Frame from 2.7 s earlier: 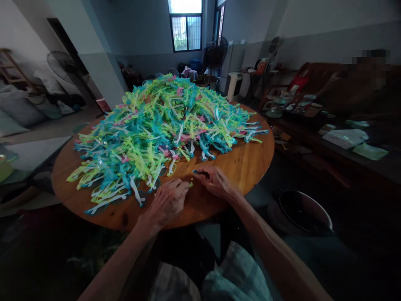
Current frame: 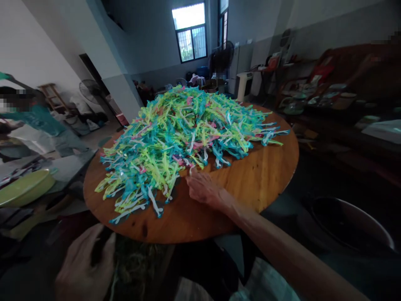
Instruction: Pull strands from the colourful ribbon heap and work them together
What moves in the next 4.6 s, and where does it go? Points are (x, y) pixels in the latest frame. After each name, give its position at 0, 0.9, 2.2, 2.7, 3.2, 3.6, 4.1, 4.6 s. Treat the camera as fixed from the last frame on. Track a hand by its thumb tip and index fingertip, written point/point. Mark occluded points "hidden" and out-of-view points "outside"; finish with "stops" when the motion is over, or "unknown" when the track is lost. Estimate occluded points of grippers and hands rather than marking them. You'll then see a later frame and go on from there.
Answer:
pink and white strand: hidden hidden (192, 148) (177, 132) (143, 137) hidden hidden hidden
teal and white strand: hidden hidden hidden hidden hidden hidden (213, 165) (220, 169)
left hand: (115, 240)/(109, 222) (187, 196)/(196, 189) (198, 158)/(191, 147) unknown
right hand: (191, 187)/(190, 187) (188, 159)/(184, 151) unknown

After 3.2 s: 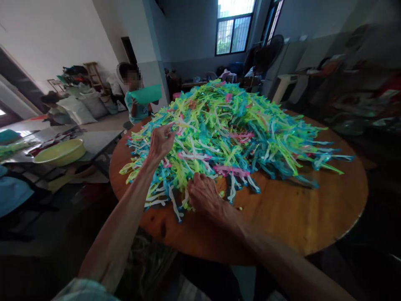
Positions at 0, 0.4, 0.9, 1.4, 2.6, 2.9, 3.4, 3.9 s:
small dark hand tool with pale tip: hidden hidden hidden (282, 199) (310, 204) (313, 211) (303, 211) (299, 211)
teal and white strand: hidden hidden (250, 178) (255, 184) (277, 196) (277, 197) (279, 206) (280, 207)
left hand: (174, 131)/(172, 134) (170, 176)/(171, 169) (192, 192)/(193, 184) (247, 186)/(255, 185) (273, 201)/(270, 198) (272, 197)/(269, 200) (274, 208)/(271, 212) (275, 210)/(271, 212)
right hand: (193, 190)/(191, 190) (194, 186)/(191, 185) (230, 213)/(229, 214) (284, 208)/(277, 201) (308, 204)/(299, 199) (307, 208)/(291, 205) (301, 215)/(283, 203) (298, 214)/(283, 204)

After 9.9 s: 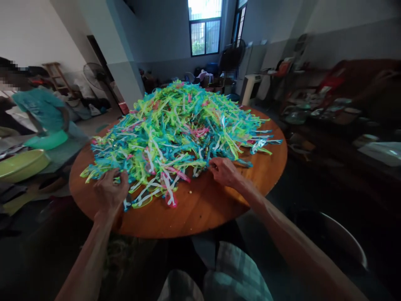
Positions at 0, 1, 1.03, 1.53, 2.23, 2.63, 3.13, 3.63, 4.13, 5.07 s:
small dark hand tool with pale tip: hidden (216, 178) (217, 178) (221, 176) (242, 185) (235, 188) (235, 186) (238, 188) (234, 200) (231, 204)
yellow-green and white strand: hidden (198, 164) (198, 164) (189, 150) (206, 181) (212, 191) (220, 184) (223, 185) (217, 196) (212, 198)
left hand: (126, 172)/(124, 173) (191, 167)/(194, 163) (192, 168)/(195, 165) (190, 152)/(189, 155) (197, 186)/(203, 177) (205, 189)/(211, 189) (214, 186)/(216, 187) (219, 186)/(216, 190) (206, 193)/(209, 204) (194, 200)/(204, 206)
right hand: (213, 168)/(211, 171) (216, 179)/(212, 178) (216, 179)/(213, 177) (219, 177)/(216, 176) (238, 189)/(233, 182) (232, 189)/(224, 186) (231, 188)/(224, 183) (233, 190)/(226, 185) (230, 201)/(222, 201) (223, 208)/(215, 203)

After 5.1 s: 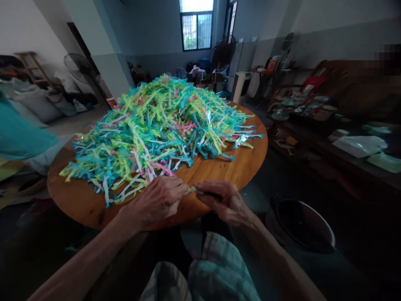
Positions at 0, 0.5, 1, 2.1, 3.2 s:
small dark hand tool with pale tip: (206, 194) (223, 187) (228, 187) hidden hidden
yellow-green and white strand: (190, 190) (211, 185) (220, 185) hidden hidden
left hand: (173, 193)/(183, 198) (196, 187)/(203, 195) (206, 185)/(210, 190) (78, 203)/(79, 191) (154, 180)/(157, 168)
right hand: (198, 198)/(192, 194) (222, 188)/(219, 199) (228, 187)/(226, 193) (191, 162)/(188, 158) (192, 152)/(193, 153)

